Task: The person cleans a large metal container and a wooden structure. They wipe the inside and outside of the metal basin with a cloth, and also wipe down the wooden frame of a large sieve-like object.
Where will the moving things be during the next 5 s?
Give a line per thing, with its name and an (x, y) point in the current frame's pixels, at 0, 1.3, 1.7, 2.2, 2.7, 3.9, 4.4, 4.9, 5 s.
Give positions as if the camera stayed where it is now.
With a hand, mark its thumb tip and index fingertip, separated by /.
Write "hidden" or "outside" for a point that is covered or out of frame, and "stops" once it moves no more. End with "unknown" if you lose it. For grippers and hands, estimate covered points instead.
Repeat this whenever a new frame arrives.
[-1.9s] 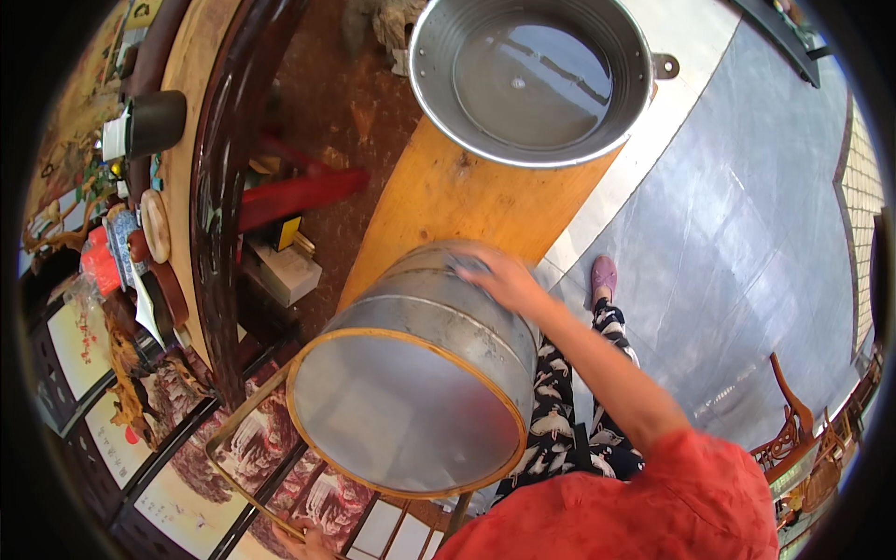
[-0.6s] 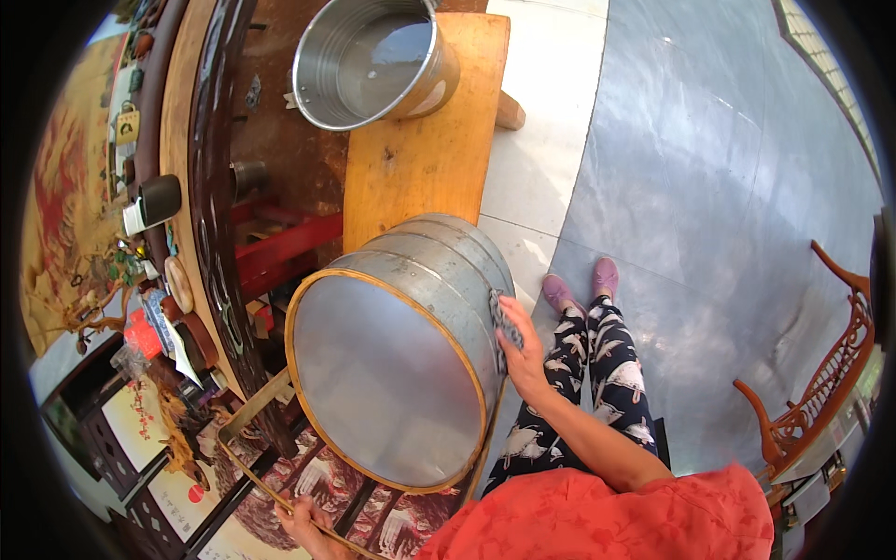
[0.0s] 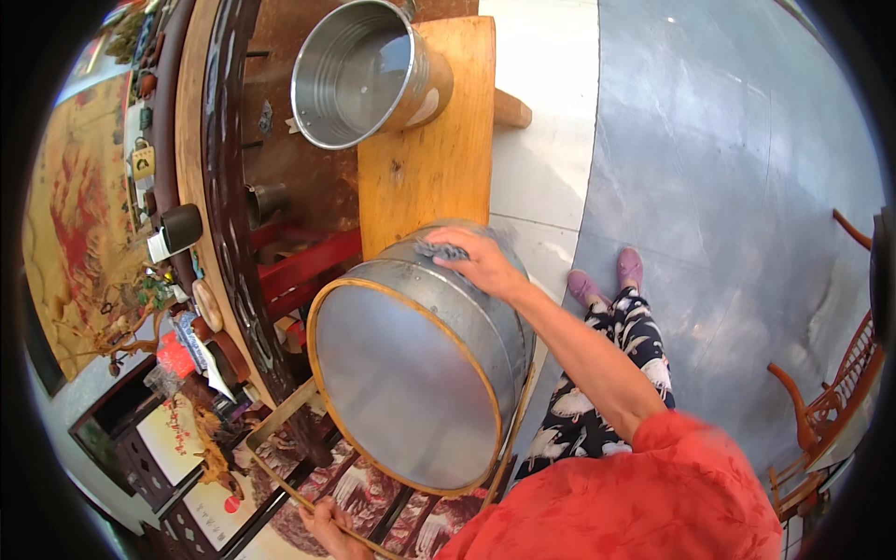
grey patterned cloth: (444, 252) (511, 246) (527, 261) (530, 283) (530, 313) (487, 277) (515, 390) (464, 301) (487, 350)
left hand: (329, 500)/(313, 491) (326, 501)/(311, 496) (314, 499)/(316, 516) (315, 498)/(316, 502) (321, 502)/(322, 513) (321, 501)/(315, 518) (324, 497)/(319, 506) (310, 494)/(304, 487) (313, 496)/(306, 488)
right hand: (445, 269)/(437, 243) (509, 264)/(512, 249) (523, 272)/(526, 261) (523, 285)/(529, 270) (522, 317)/(532, 297) (500, 302)/(499, 286) (502, 370)/(507, 356) (463, 322)/(461, 297) (476, 367)/(478, 349)

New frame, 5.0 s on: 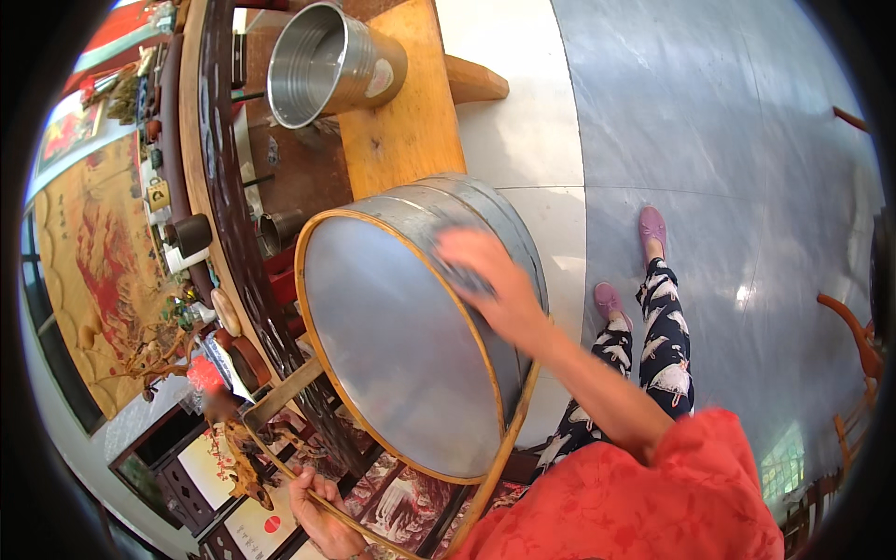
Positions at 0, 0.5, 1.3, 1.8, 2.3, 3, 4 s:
grey patterned cloth: (461, 269) (467, 321) (514, 278) (506, 202) (539, 292) (553, 318) (541, 332)
left hand: (303, 474)/(299, 467) (303, 470)/(302, 472) (291, 470)/(291, 471) (285, 467)/(283, 468) (287, 472)/(286, 470) (279, 462)/(282, 460) (285, 489)/(284, 465)
right hand: (456, 295)/(446, 263) (452, 326)/(447, 306) (504, 284)/(510, 256) (504, 213)/(503, 188) (529, 299)/(533, 274) (543, 324)/(552, 302) (527, 339)/(540, 322)

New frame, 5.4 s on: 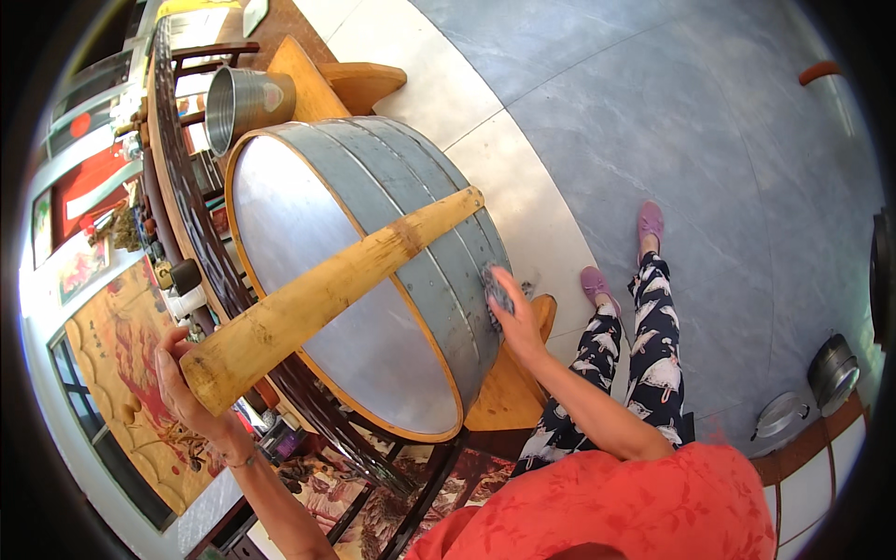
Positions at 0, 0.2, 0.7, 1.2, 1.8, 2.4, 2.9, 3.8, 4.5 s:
grey patterned cloth: (498, 288) (486, 238) (493, 327) (470, 296) (486, 303) (493, 249) (508, 278) (442, 336) (469, 378)
left hand: (159, 359)/(179, 330) (157, 353)/(179, 325) (159, 360)/(179, 333) (156, 351)/(175, 323) (152, 355)/(173, 343) (150, 363)/(147, 332) (152, 358)/(151, 327) (159, 344)/(180, 323) (177, 330)/(183, 311)
right hand: (483, 291)/(487, 263) (478, 256)/(481, 228) (479, 330)/(478, 298) (463, 303)/(463, 269) (481, 312)/(487, 284) (491, 261)/(498, 237) (494, 298)/(501, 271) (440, 344)/(421, 312) (479, 398)/(446, 393)

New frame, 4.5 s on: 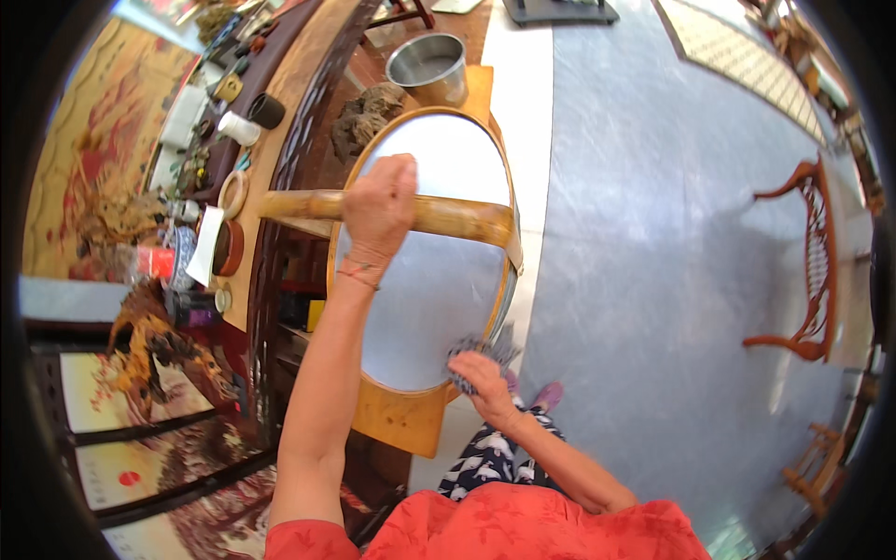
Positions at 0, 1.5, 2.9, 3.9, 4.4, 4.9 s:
grey patterned cloth: (475, 361) (473, 416) (417, 363) (403, 390) (388, 378) (408, 376)
left hand: (410, 163)/(415, 158) (464, 429)/(461, 418) (417, 359)/(418, 354) (401, 382)/(396, 376) (388, 372)/(382, 369) (416, 375)/(412, 370)
right hand: (465, 380)/(455, 361) (332, 315)/(321, 315) (332, 311)/(339, 306) stops

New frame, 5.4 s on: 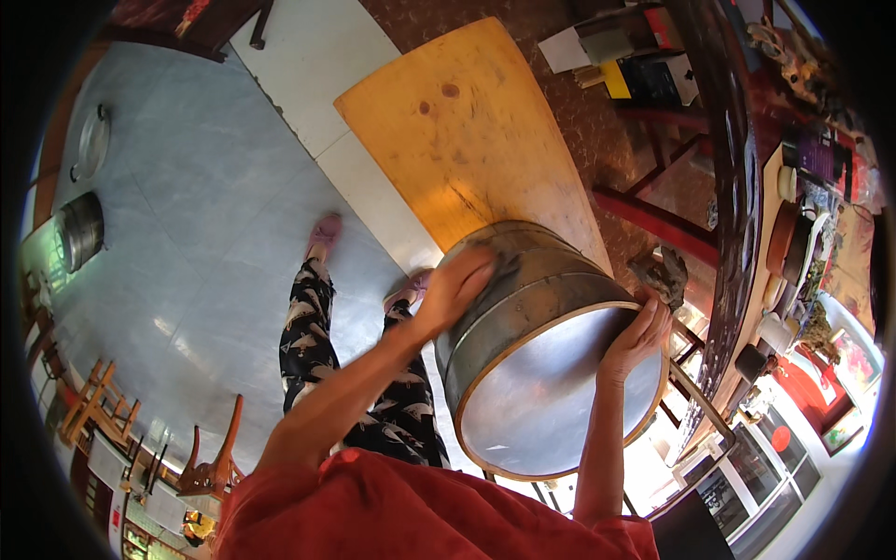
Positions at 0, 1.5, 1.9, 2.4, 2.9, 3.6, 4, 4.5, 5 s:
grey patterned cloth: (496, 263) (452, 257) (510, 215) (523, 274) (539, 288) (533, 291) (464, 304) (481, 299) (469, 219)
left hand: (492, 269)/(497, 258) (452, 270)/(456, 260) (523, 234)/(526, 231) (509, 288)/(520, 279) (531, 308)/(542, 297) (520, 311)/(528, 298) (474, 343)/(481, 321) (481, 328)/(491, 309) (480, 248)/(482, 242)

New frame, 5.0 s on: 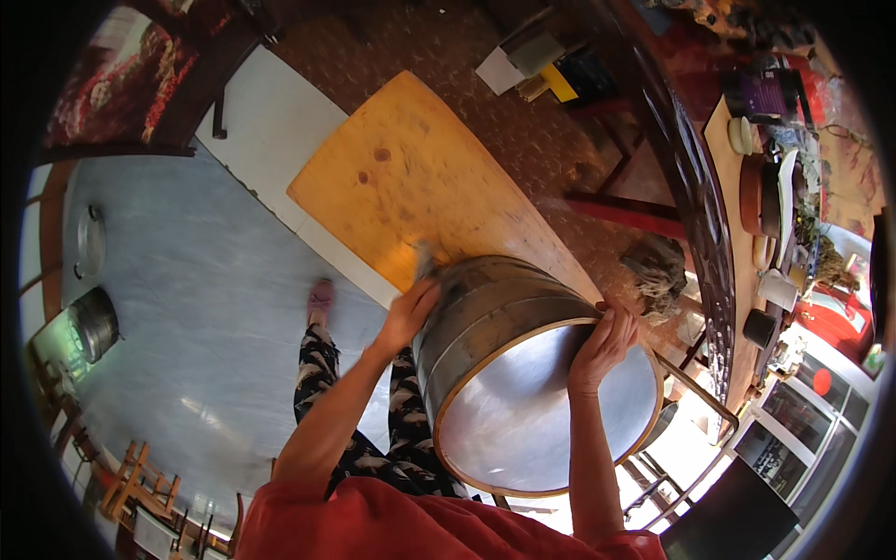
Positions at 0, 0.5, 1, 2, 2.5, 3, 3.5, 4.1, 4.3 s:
grey patterned cloth: (427, 269) (448, 266) (416, 286) (473, 262) (426, 294) (422, 359) (529, 407) (502, 335) (625, 364)
left hand: (443, 294)/(446, 286) (458, 280)/(462, 273) (431, 291)/(436, 283) (458, 265)/(461, 260) (417, 309)/(423, 300) (386, 346)/(419, 323) (508, 388)/(534, 370) (453, 330)/(454, 286) (453, 335)/(456, 290)
right hand: (612, 310)/(605, 297) (609, 313)/(604, 300) (610, 314)/(604, 299) (611, 310)/(603, 294) (607, 308)/(603, 295) (601, 293)/(604, 281) (522, 435)/(550, 420) (478, 360)/(509, 346) (592, 348)/(612, 352)

